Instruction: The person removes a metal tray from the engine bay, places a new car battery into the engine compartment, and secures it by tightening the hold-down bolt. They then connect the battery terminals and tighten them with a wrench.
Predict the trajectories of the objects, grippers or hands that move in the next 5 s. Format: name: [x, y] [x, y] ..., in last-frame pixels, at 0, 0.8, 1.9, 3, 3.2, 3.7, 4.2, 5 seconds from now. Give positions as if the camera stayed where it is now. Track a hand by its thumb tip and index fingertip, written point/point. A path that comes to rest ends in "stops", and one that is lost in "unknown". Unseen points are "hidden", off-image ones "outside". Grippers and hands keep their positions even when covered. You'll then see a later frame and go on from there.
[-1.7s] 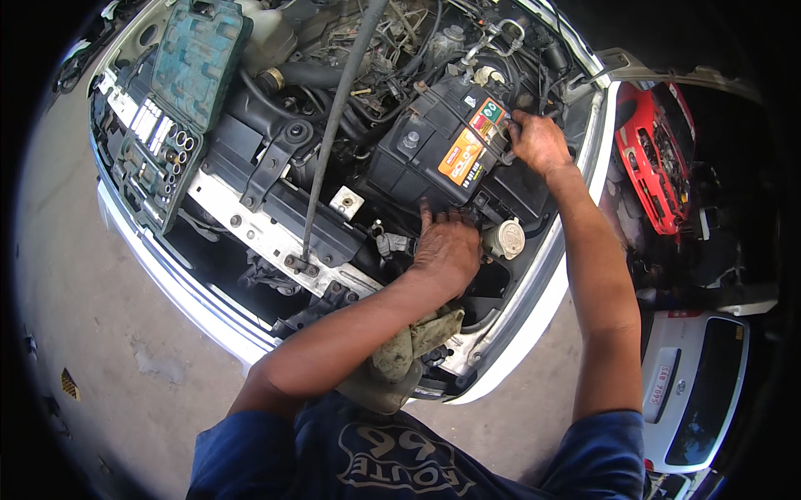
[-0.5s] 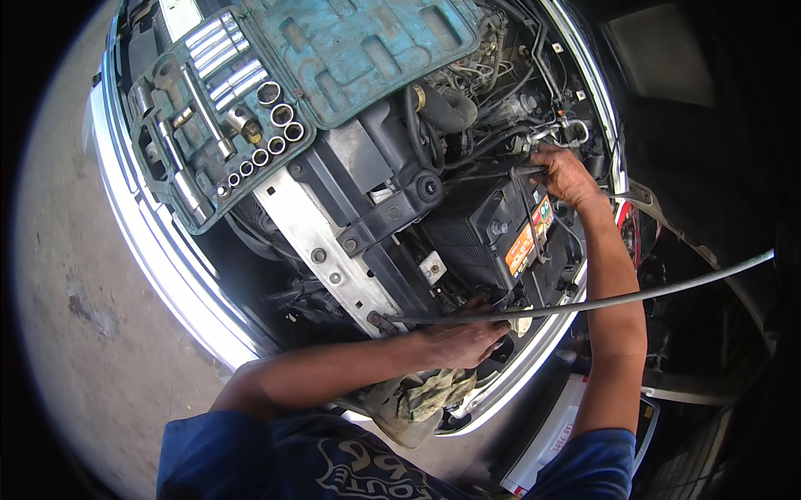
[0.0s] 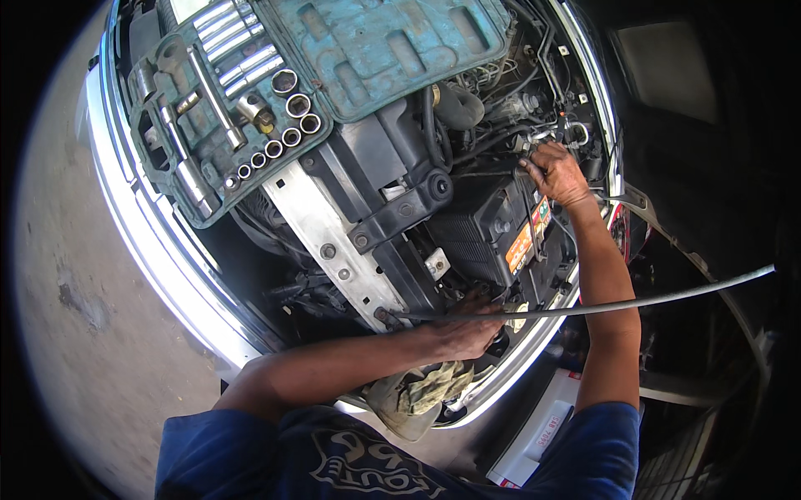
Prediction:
chrome ratchet wrench: hidden hidden hidden [401, 458] [401, 462] [407, 429] [317, 359] [192, 71]
chrome deep socket: hidden hidden hidden [405, 447] [377, 429] [222, 17] hidden hidden
left hand: [491, 334]/[505, 313] [489, 332]/[494, 321] [485, 326]/[491, 316] [404, 447]/[403, 430] [373, 432]/[372, 411] [247, 48]/[252, 34] [220, 67]/[235, 52] [137, 77]/[136, 58]
right hand: [524, 167]/[532, 164] [540, 150]/[549, 164] [535, 150]/[542, 155] [433, 450]/[415, 424] [437, 450]/[421, 424] [447, 416]/[436, 380] [321, 386]/[325, 351] [190, 109]/[194, 72]

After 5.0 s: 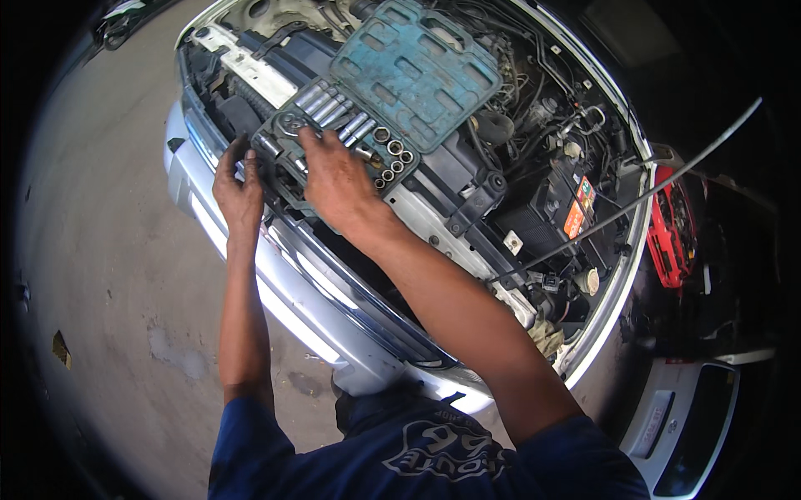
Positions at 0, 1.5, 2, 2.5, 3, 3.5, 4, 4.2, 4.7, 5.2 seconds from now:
teal socket set case: [373, 117] [317, 201] [290, 401] [299, 382] [291, 348] [299, 354] [299, 354] [299, 354] [299, 354] hidden
chrome ratchet wrench: [309, 141] [287, 357] [287, 357] [287, 357] [287, 357] [287, 357] [287, 357] [287, 357] hidden hidden
left hand: [254, 149]/[244, 135] [222, 248]/[234, 247] [243, 422]/[239, 406] [277, 398]/[270, 386] [277, 360]/[271, 351] [266, 406]/[265, 401] [228, 428]/[226, 425] [206, 408]/[204, 404] [348, 439]/[347, 433] [391, 406]/[385, 398]
right hand: [315, 169]/[311, 142] [400, 168]/[420, 153] [348, 418]/[351, 402] [338, 398]/[333, 384] [317, 365]/[314, 353] [336, 406]/[342, 398] [372, 490]/[372, 487] outside outside [503, 452]/[500, 445]

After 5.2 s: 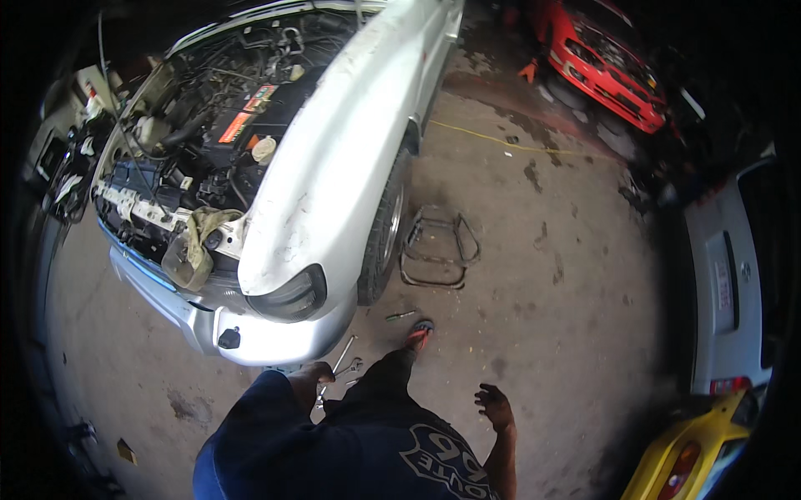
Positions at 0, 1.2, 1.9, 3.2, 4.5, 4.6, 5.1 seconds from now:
left hand: [329, 380]/[326, 376] [484, 237]/[481, 244] [470, 99]/[469, 104] [473, 35]/[472, 38] [461, 7]/[461, 9] [456, 2]/[456, 3] outside/[453, 0]
right hand: [479, 398]/[477, 390] [563, 175]/[559, 178] [539, 138]/[538, 144] [517, 35]/[517, 36] [492, 8]/[492, 9] [490, 10]/[490, 12] [480, 2]/[480, 3]

